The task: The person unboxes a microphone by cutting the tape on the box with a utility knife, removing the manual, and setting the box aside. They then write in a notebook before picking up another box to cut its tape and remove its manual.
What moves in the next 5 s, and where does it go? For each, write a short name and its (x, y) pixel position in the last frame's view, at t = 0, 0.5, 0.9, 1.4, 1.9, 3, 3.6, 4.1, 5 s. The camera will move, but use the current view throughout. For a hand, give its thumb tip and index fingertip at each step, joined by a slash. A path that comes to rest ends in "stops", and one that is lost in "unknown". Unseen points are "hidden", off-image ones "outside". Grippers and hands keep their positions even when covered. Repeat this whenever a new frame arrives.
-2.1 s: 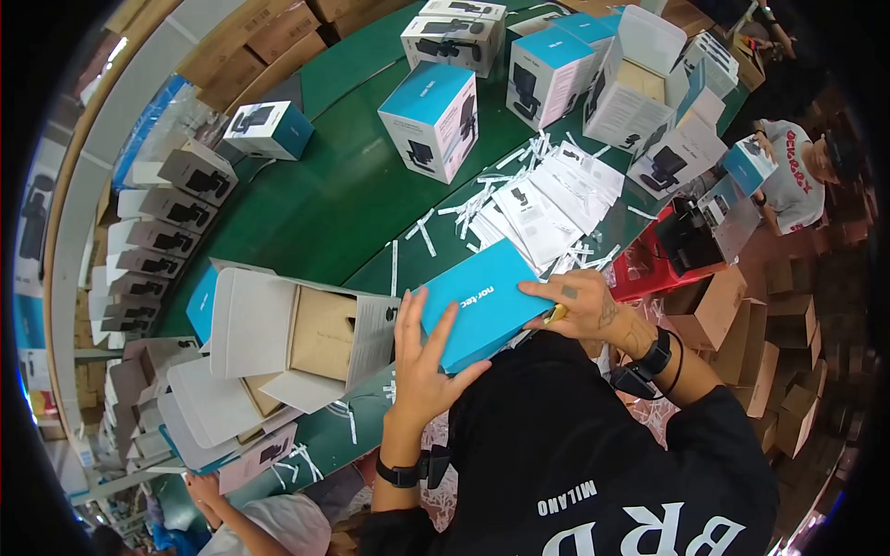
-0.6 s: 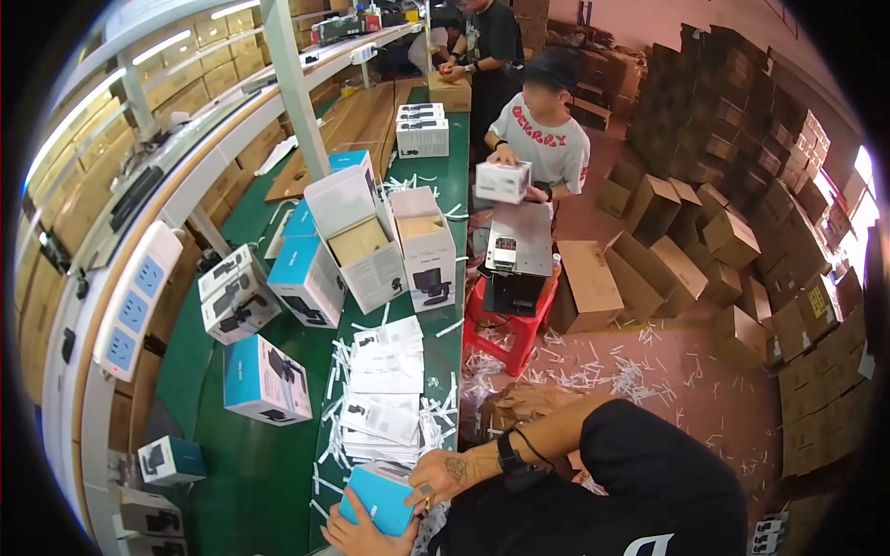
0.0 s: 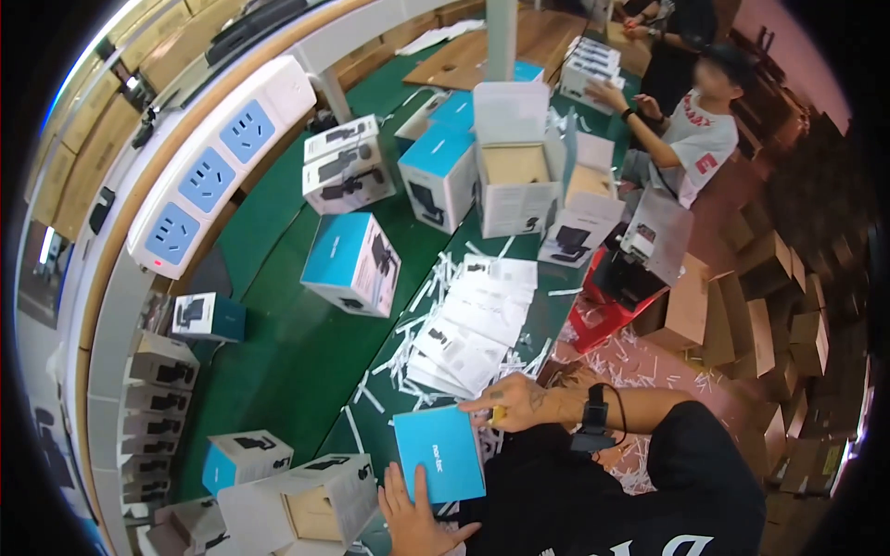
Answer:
blue and white microphone box: (441, 453) (398, 429) (304, 339) (319, 301) stops
blue and white microphone box: (313, 507) (313, 507) (313, 507) (313, 507) (335, 490) (398, 462) (403, 469) (394, 463) (378, 473)
yellow utility knife: (496, 414) (475, 355) (452, 407) (466, 378) (474, 371) (388, 519) (406, 535) (473, 414) (422, 460)
white folded paper manual: hidden hidden hidden (448, 344) (456, 373) (339, 497) hidden hidden hidden
left hand: (456, 510)/(419, 465) (416, 450)/(353, 430) (307, 351)/(266, 341) outside (353, 536)/(357, 526) (417, 527)/(418, 527) (417, 532)/(409, 523) (415, 515)/(389, 499) (424, 503)/(389, 473)
right hand: (477, 424)/(464, 409) (464, 376)/(457, 360) (458, 425)/(443, 410) (472, 389)/(458, 365) (458, 383)/(476, 377) (382, 520)/(390, 511) (408, 533)/(398, 521) (441, 439)/(451, 417) (424, 469)/(419, 459)

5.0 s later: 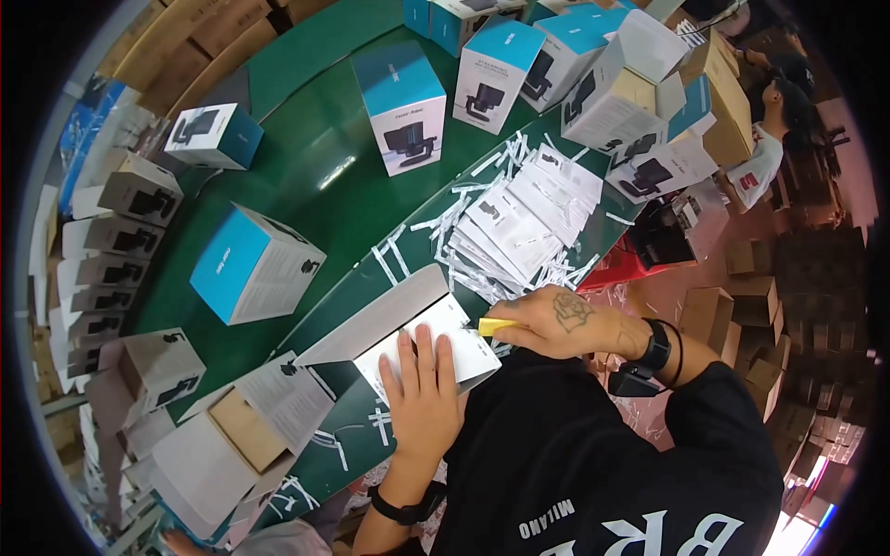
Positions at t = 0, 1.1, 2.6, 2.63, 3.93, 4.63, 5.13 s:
blue and white microphone box: (414, 341) (413, 346) (400, 340) (399, 338) (408, 351) (434, 373) (432, 383)
yellow utility knife: (495, 327) hidden (395, 393) (392, 389) (502, 385) (498, 392) (493, 396)
left hand: (459, 389)/(436, 340) (454, 390)/(438, 349) (470, 399)/(467, 391) (470, 398)/(467, 390) (425, 382)/(432, 363) (458, 400)/(466, 381) (457, 413)/(465, 380)
right hand: (497, 338)/(489, 326) (618, 308)/(620, 298) (400, 400)/(389, 388) (399, 400)/(389, 388) (505, 414)/(505, 389) (508, 397)/(503, 404) (502, 403)/(498, 407)

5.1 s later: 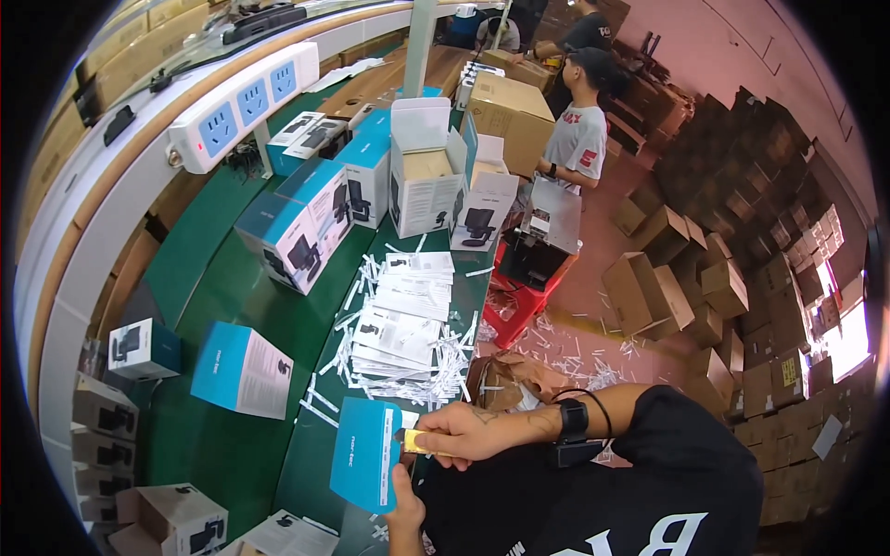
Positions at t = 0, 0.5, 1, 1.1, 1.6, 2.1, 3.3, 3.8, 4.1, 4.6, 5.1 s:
blue and white microphone box: (370, 453) (365, 455) (368, 448) (368, 448) (369, 422) (355, 436) (356, 449) (359, 449) (355, 460) (197, 322) (211, 318)
blue and white microphone box: (175, 521) (175, 521) (175, 521) (175, 521) (175, 521) (175, 521) (175, 521) (175, 521) (175, 521) (175, 521) (177, 471)
yellow utility knife: (414, 441) (399, 448) (399, 455) (422, 459) (420, 392) (426, 426) (452, 438) (437, 445) (428, 439) (443, 322) (397, 348)
left hand: (398, 467)/(394, 442) (394, 468)/(390, 445) (390, 472)/(380, 450) (396, 474)/(379, 453) (380, 479)/(377, 460) (425, 515)/(398, 511) (416, 461)/(387, 421) (399, 476)/(342, 439) (397, 502)/(347, 452) (222, 361)/(178, 359) (185, 488)/(171, 478)
right hand: (421, 441)/(428, 449) (406, 454)/(413, 459) (396, 467)/(425, 449) (421, 474)/(444, 459) (414, 423)/(386, 392) (423, 442)/(391, 422) (428, 436)/(416, 439) (424, 456)/(419, 443) (421, 443)/(411, 432) (441, 337)/(438, 331) (396, 353)/(394, 341)

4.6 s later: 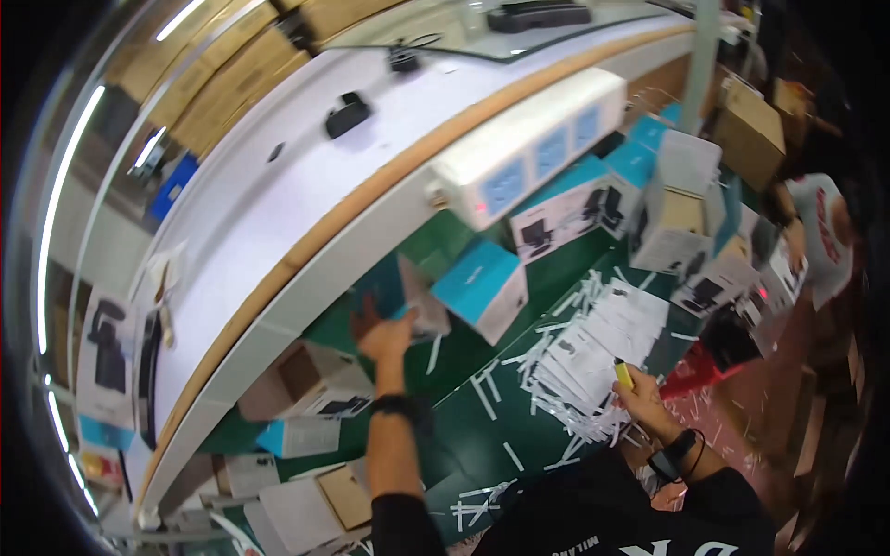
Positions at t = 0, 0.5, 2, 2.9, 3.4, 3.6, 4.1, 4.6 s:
blue and white microphone box: (311, 382) (315, 387) (471, 448) (471, 448) (471, 448) (471, 448) (459, 459) (464, 450)
yellow utility knife: (623, 375) (572, 372) (655, 442) (496, 499) (439, 482) (464, 502) (521, 447) (518, 448)
white folded paper manual: hidden (564, 351) (565, 457) (468, 497) (429, 488) (436, 494) hidden hidden
left hand: (410, 320)/(365, 301) (317, 403)/(308, 389) (530, 475)/(542, 434) (487, 520)/(433, 490) (477, 521)/(412, 494) (464, 519)/(400, 498) (491, 504)/(449, 478) (516, 488)/(478, 464)
right hand: (614, 389)/(615, 380) (569, 376)/(573, 364) (619, 455)/(612, 443) (480, 502)/(486, 493) (444, 498)/(448, 484) (452, 509)/(450, 491) (506, 466)/(513, 435) (508, 469)/(515, 442)

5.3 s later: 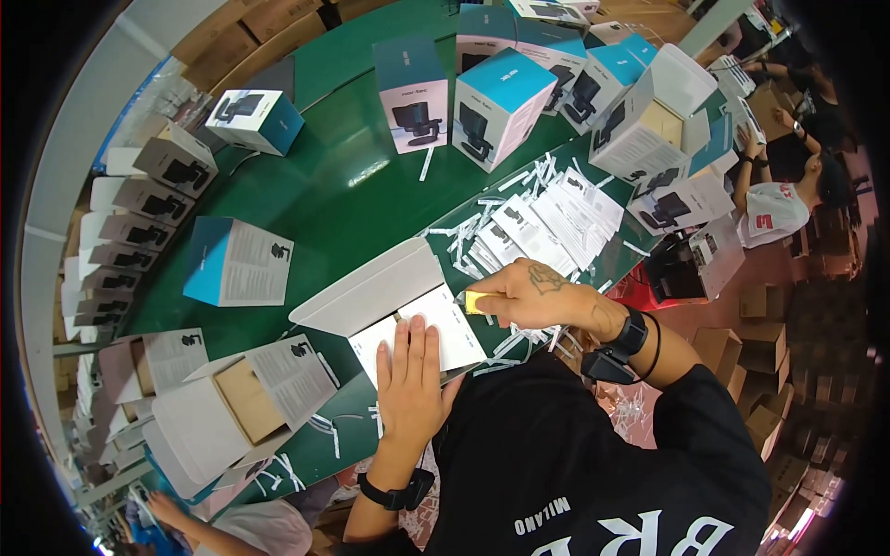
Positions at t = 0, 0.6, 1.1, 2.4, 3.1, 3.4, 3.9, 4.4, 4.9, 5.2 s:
blue and white microphone box: (400, 322) (401, 322) (402, 321) (395, 309) (392, 315) (392, 324) (369, 292) (368, 299) (366, 306) (366, 310)
yellow utility knife: (477, 302) (471, 288) (462, 292) (448, 316) (405, 344) (393, 355) (359, 343) hidden hidden hidden
right hand: (483, 303)/(474, 304) (472, 290)/(469, 295) (457, 307)/(482, 291) (457, 332)/(461, 313) (403, 357)/(408, 344) (393, 364)/(400, 349) (368, 349)/(381, 335) (335, 383)/(340, 379) (334, 379)/(344, 373) (345, 377)/(350, 366)

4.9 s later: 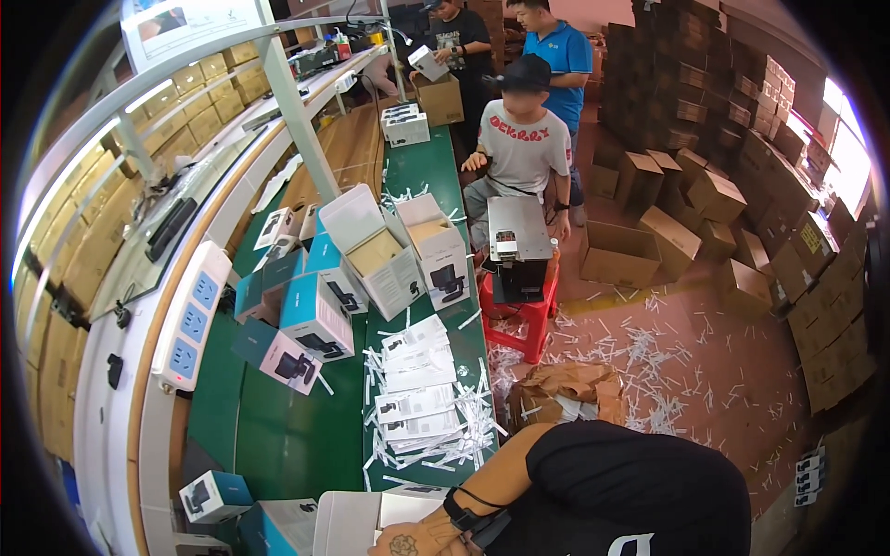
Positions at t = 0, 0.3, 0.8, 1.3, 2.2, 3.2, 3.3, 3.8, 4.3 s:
blue and white microphone box: (372, 526) (375, 528) (377, 520) (379, 525) (402, 515) (404, 531) (403, 533) (408, 516) (406, 512)
yellow utility knife: hidden hidden outside (367, 449) (437, 515) (455, 515) (451, 516) (456, 491) hidden
right hand: outside outside outside (372, 475)/(344, 433) (437, 517)/(453, 518) (451, 524)/(464, 526) (447, 521)/(461, 525) (431, 485)/(440, 492) (418, 477)/(435, 472)

